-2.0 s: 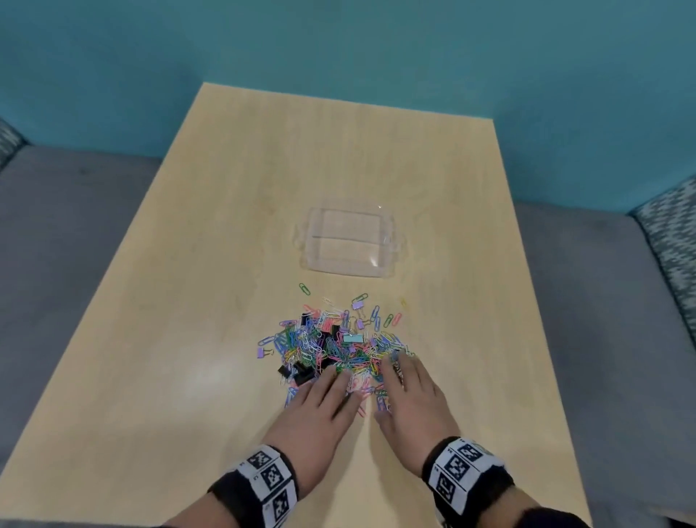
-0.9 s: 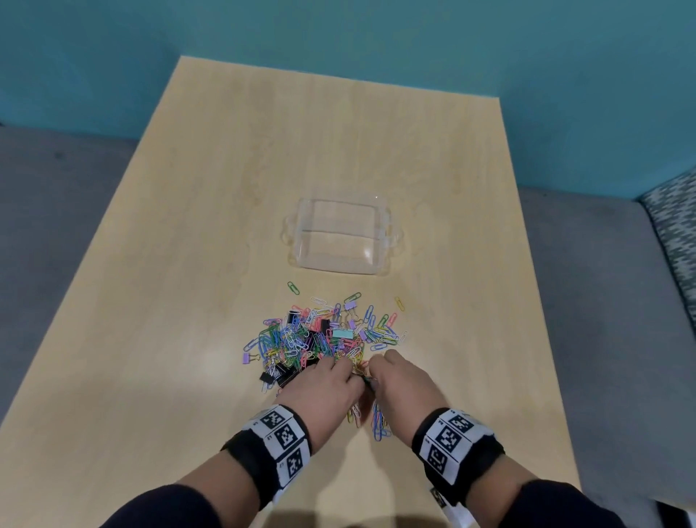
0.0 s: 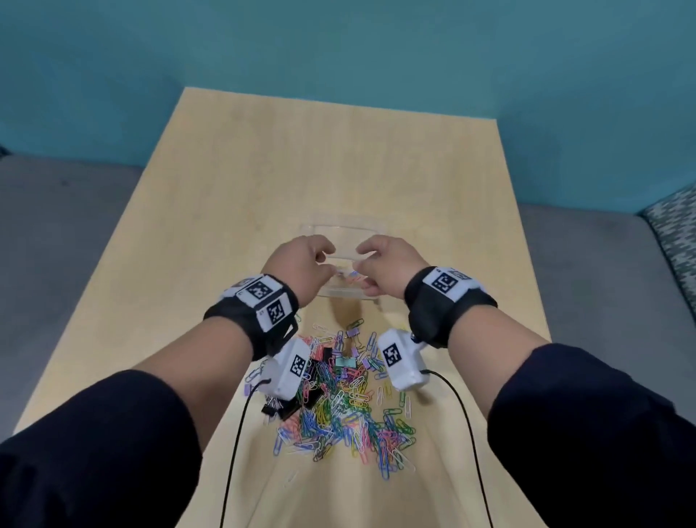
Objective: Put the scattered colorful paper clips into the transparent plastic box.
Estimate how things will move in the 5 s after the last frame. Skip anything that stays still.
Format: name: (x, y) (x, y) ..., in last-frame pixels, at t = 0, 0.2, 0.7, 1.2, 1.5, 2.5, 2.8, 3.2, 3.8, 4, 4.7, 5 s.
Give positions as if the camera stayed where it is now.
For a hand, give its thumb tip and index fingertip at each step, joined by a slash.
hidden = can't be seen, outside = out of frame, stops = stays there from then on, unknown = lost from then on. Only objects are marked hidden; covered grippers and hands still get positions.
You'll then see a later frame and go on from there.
green paper clip: (295, 315) (295, 315) (295, 315) (295, 315) (295, 315) (295, 315) (297, 318) (274, 352) (234, 409) (219, 430) stops
bunch of colorful paper clips: hidden hidden hidden (346, 398) (344, 400) (340, 275) stops
left hand: (332, 267)/(333, 256) (319, 333)/(321, 320) (315, 470)/(315, 420) (306, 437)/(324, 427) (308, 433)/(314, 432) (314, 257)/(319, 246) (279, 325)/(301, 306) (256, 346)/(285, 316) (229, 468)/(233, 451) (278, 501)/(288, 465) (313, 429)/(332, 417) (306, 424)/(318, 425)
right hand: (359, 266)/(356, 257) (385, 320)/(385, 303) (369, 460)/(374, 405) (365, 423)/(362, 413) (367, 415)/(370, 417) (363, 250)/(364, 244) (424, 333)/(405, 325) (417, 383)/(393, 356) (394, 457)/(384, 421) (390, 465)/(387, 418) (370, 424)/(358, 413) (379, 422)/(370, 418)

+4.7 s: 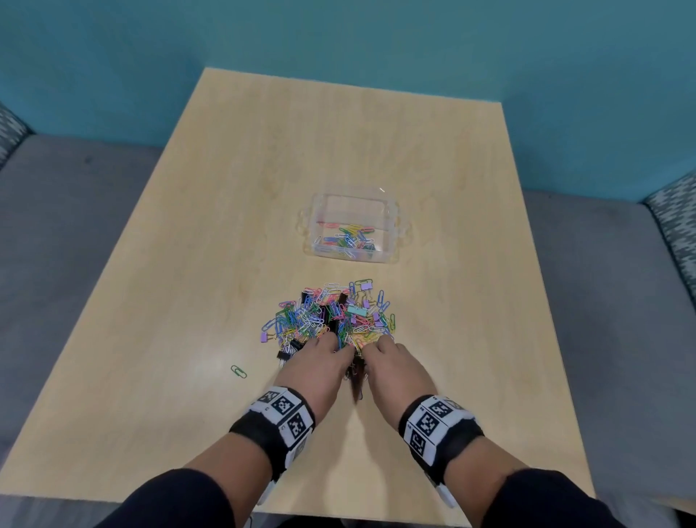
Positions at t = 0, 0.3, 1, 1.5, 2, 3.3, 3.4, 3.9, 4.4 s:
bunch of colorful paper clips: (357, 359) (357, 353) (355, 312) (348, 237) stops
left hand: (324, 371)/(342, 362) (319, 367)/(330, 368) (330, 300)/(331, 301) (318, 210)/(324, 205) (244, 374)/(252, 368) (318, 368)/(344, 336) (313, 375)/(338, 353) (314, 384)/(334, 362) (330, 329)/(330, 333)
right hand: (377, 369)/(366, 359) (385, 367)/(378, 361) (380, 301)/(378, 299) (374, 212)/(378, 213) (400, 389)/(392, 368) (363, 359)/(353, 345) (369, 367)/(355, 355) (371, 365)/(363, 358) (369, 339)/(374, 338)

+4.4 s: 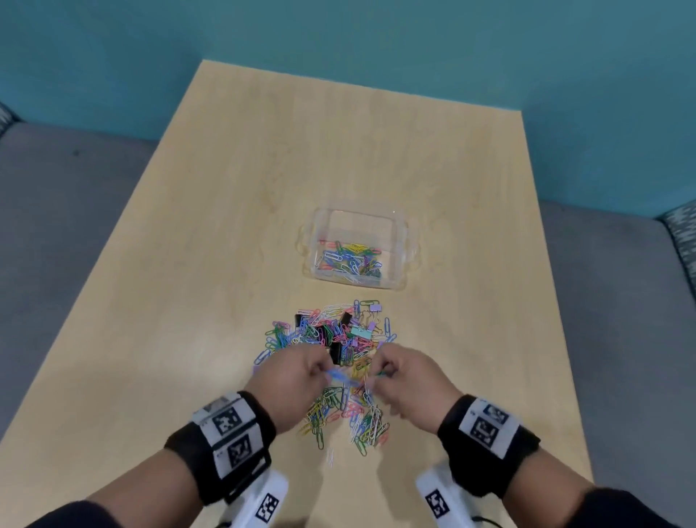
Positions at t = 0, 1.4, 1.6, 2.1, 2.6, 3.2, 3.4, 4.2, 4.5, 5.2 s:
bunch of colorful paper clips: (348, 376) (350, 263) hidden hidden hidden hidden hidden hidden hidden hidden
bunch of colorful paper clips: hidden (353, 411) (351, 415) (348, 400) (347, 395) (355, 258) (355, 258) hidden hidden hidden
left hand: (328, 371)/(329, 378) (319, 457)/(320, 406) (330, 453)/(329, 388) (331, 400)/(332, 398) (332, 390)/(337, 391) (344, 239)/(346, 228) (273, 279)/(283, 277) (305, 342)/(291, 325) (288, 344)/(288, 340) (290, 328)/(286, 328)
right hand: (371, 383)/(377, 383) (396, 436)/(395, 398) (360, 453)/(370, 400) (373, 408)/(368, 409) (378, 393)/(382, 397) (378, 240)/(382, 240) (406, 287)/(395, 286) (335, 335)/(326, 318) (350, 347)/(339, 339) (356, 329)/(359, 327)

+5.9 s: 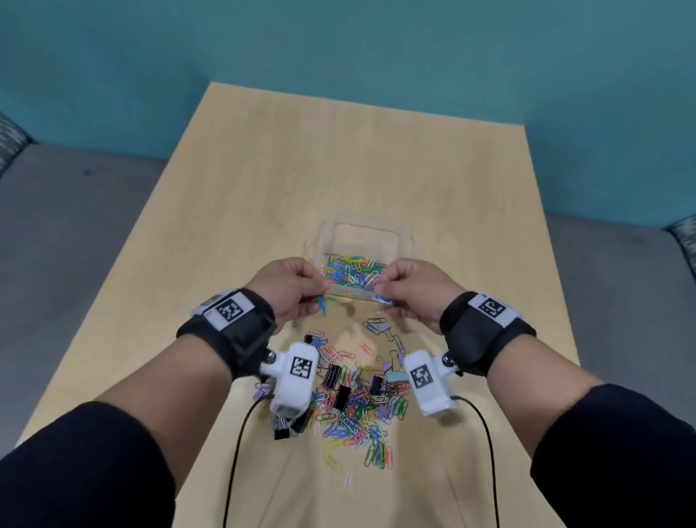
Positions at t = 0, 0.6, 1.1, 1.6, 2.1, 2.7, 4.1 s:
small black binder clip: hidden (367, 276) (367, 276) (372, 255) (376, 237) (364, 234) (364, 234)
bunch of colorful paper clips: (351, 298) (359, 274) hidden hidden hidden hidden hidden
left hand: (326, 290)/(319, 285) (306, 312)/(312, 310) (343, 447)/(348, 439) (304, 483)/(298, 475) (295, 509)/(301, 481) (318, 501)/(325, 481) (318, 472)/(342, 446)
right hand: (376, 291)/(384, 287) (414, 310)/(409, 310) (387, 308)/(381, 306) (372, 270)/(366, 269) (385, 241)/(375, 238) (406, 374)/(401, 371) (391, 449)/(393, 451)

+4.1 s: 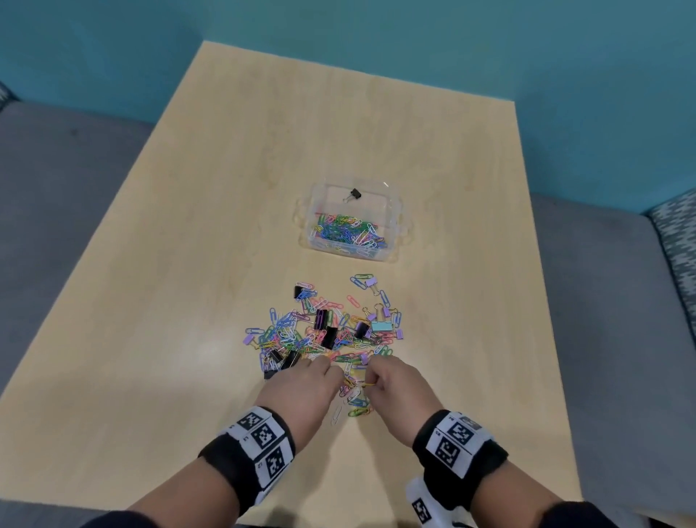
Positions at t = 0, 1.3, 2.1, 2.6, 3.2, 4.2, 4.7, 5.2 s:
bunch of colorful paper clips: hidden hidden (296, 312) (274, 310) (309, 234) hidden hidden hidden
bunch of colorful paper clips: hidden hidden (349, 370) (350, 354) (380, 247) hidden hidden hidden
left hand: (304, 407)/(327, 385) (253, 318)/(268, 304) (287, 318)/(289, 315) (269, 314)/(267, 315) (309, 236)/(306, 235) (250, 350)/(265, 323) (284, 333)/(312, 311) (282, 323)/(290, 325)
right hand: (373, 389)/(375, 389) (380, 330)/(374, 329) (343, 395)/(349, 356) (378, 377)/(357, 366) (382, 254)/(386, 248) (361, 423)/(366, 366) (348, 371)/(350, 360) (359, 361)/(361, 364)

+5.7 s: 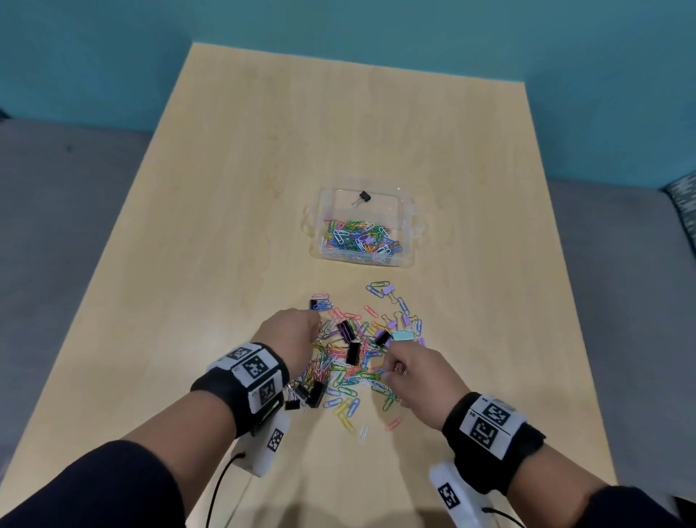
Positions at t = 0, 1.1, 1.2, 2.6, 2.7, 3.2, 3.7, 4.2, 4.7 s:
small purple binder clip: hidden hidden hidden hidden hidden hidden (360, 232) (371, 184) (370, 203)
bunch of colorful paper clips: (350, 354) (363, 234) hidden hidden hidden hidden hidden hidden hidden
left hand: (296, 342)/(308, 342) (271, 308)/(282, 307) (275, 334)/(287, 330) (284, 321)/(281, 324) (284, 322)/(280, 324) (284, 321)/(279, 323) (283, 320)/(279, 322) (283, 321)/(279, 324) (314, 403)/(316, 400)
right hand: (386, 373)/(390, 377) (423, 329)/(421, 329) (427, 382)/(423, 380) (391, 227)/(378, 227) (376, 236)/(375, 233) (380, 235)/(371, 238) (377, 234)/(378, 235) (381, 187)/(386, 188) (412, 421)/(405, 398)

